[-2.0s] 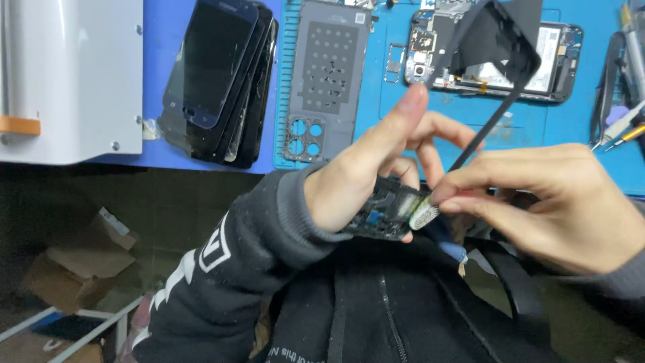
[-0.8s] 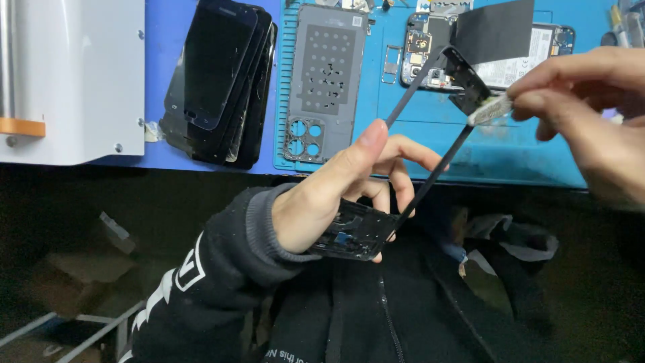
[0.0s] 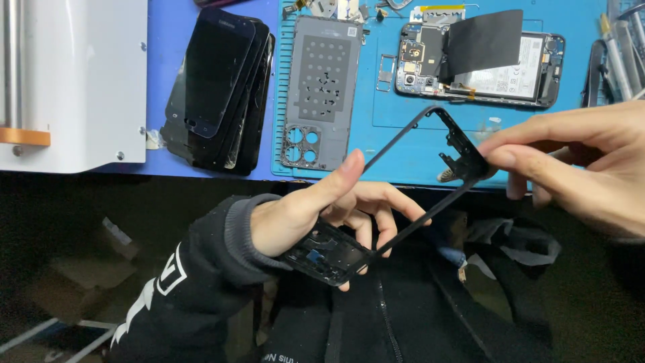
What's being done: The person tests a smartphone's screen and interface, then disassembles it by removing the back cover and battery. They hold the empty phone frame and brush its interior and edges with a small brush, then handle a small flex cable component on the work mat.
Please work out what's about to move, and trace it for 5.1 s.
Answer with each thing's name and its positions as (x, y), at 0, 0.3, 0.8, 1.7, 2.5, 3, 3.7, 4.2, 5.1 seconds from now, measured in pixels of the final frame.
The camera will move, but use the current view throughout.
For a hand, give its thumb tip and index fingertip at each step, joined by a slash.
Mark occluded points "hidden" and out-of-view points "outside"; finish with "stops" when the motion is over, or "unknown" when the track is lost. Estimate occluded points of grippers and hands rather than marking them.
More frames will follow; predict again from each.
black phone frame: (388, 197) (406, 147) (328, 126) (306, 121) (310, 119) (301, 117) (301, 115) (321, 102) (402, 142)
small toothbrush: (459, 171) (481, 155) (401, 220) (428, 143) (409, 181) (426, 144) (423, 147) (388, 205) (411, 200)
left hand: (350, 146)/(419, 220) (248, 103)/(398, 146) (413, 217)/(372, 59) (255, 172)/(394, 107) (259, 185)/(406, 106) (251, 173)/(395, 103) (251, 170)/(391, 100) (248, 137)/(398, 98) (376, 115)/(443, 147)
right hand: (504, 152)/(487, 150) (511, 138)/(503, 135) (425, 194)/(424, 204) (436, 162)/(428, 154) (435, 173)/(428, 165) (436, 155)/(428, 151) (441, 147)/(433, 145) (435, 162)/(427, 156) (446, 182)/(437, 171)

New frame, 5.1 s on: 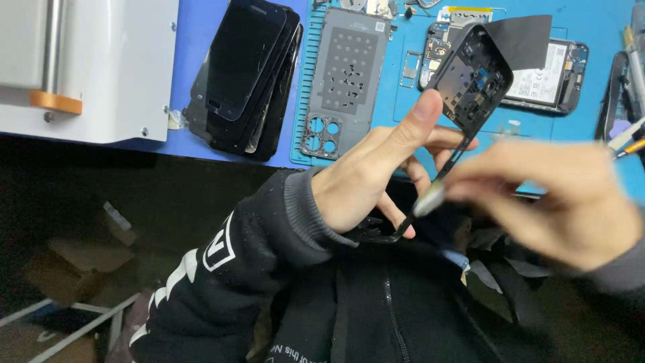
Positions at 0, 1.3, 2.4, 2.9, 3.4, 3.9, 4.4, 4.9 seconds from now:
black phone frame: (433, 136) (401, 147) (412, 156) (442, 179) (444, 159) (424, 156) (421, 166) (426, 175)
small toothbrush: (430, 199) (530, 121) (482, 154) (489, 201) (491, 169) (492, 132) (465, 175) (462, 189)
left hand: (419, 101)/(468, 146) (351, 93)/(440, 118) (365, 85)/(452, 114) (479, 177)/(483, 136) (490, 187)/(476, 62) (432, 110)/(437, 88) (432, 114)/(433, 87) (446, 128)/(449, 97)
right hand: (468, 183)/(460, 171) (582, 107)/(568, 102) (512, 143)/(504, 139) (499, 172)/(498, 179) (494, 173)/(488, 169) (529, 137)/(529, 124) (500, 150)/(486, 149) (493, 160)/(476, 158)

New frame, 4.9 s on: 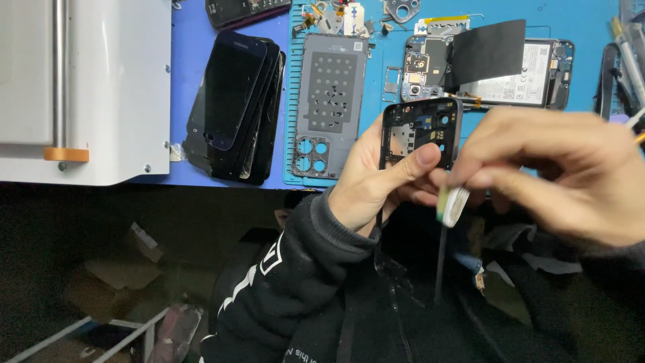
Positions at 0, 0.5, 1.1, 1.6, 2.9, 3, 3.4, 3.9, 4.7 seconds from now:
black phone frame: (416, 194) (410, 195) (408, 187) (410, 184) (397, 161) (392, 158) stops
small toothbrush: (453, 205) (441, 213) (459, 173) (459, 166) (477, 152) (468, 150) (447, 153) (439, 140) (440, 144)
left hand: (429, 149)/(433, 116) (420, 145)/(425, 135) (417, 140)/(419, 123) (423, 142)/(421, 116) (401, 117)/(397, 96) (402, 119)/(384, 93) (412, 129)/(373, 88) stops
right hand: (481, 174)/(463, 174) (476, 165)/(459, 162) (482, 164)/(478, 152) (479, 155)/(478, 146) (477, 173)/(486, 144) (475, 170)/(480, 143) (465, 164)/(465, 138) (452, 158)/(456, 133) (448, 167)/(452, 140)

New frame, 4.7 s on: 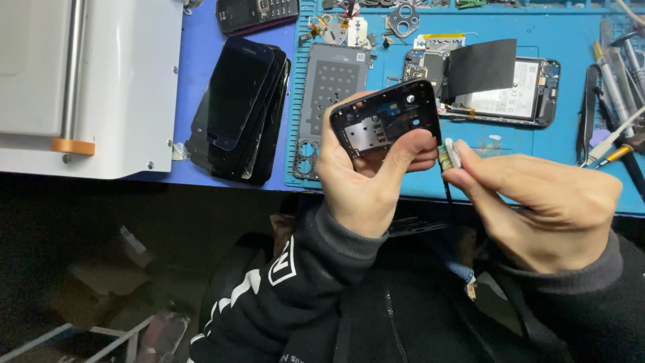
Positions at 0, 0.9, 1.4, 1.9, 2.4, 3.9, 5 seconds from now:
black phone frame: (395, 161) (383, 157) (381, 179) (423, 179) (448, 175) (445, 183) (445, 183)
small toothbrush: (450, 154) (436, 170) (582, 162) (606, 108) (589, 110) stops
left hand: (417, 135)/(381, 98) (408, 132)/(377, 100) (372, 158)/(357, 129) (391, 190)/(381, 145) (397, 234)/(427, 196) (394, 261)/(407, 256) (398, 273)/(408, 262)
right hand: (451, 177)/(457, 151) (446, 176)/(451, 152) (597, 178)/(595, 169) (621, 155)/(626, 137) (505, 229)/(490, 199) (471, 129)/(458, 121) (482, 182)/(466, 158)

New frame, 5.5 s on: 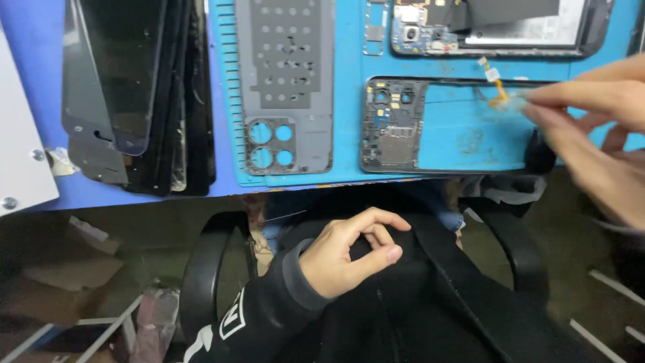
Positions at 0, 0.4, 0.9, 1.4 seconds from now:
left hand: (395, 251)/(403, 226) (415, 282)/(425, 253) (404, 165)/(427, 129) (435, 153)/(448, 121)
right hand: (542, 110)/(541, 87) (558, 116)/(557, 93) (494, 127)/(507, 103) (529, 133)/(492, 103)

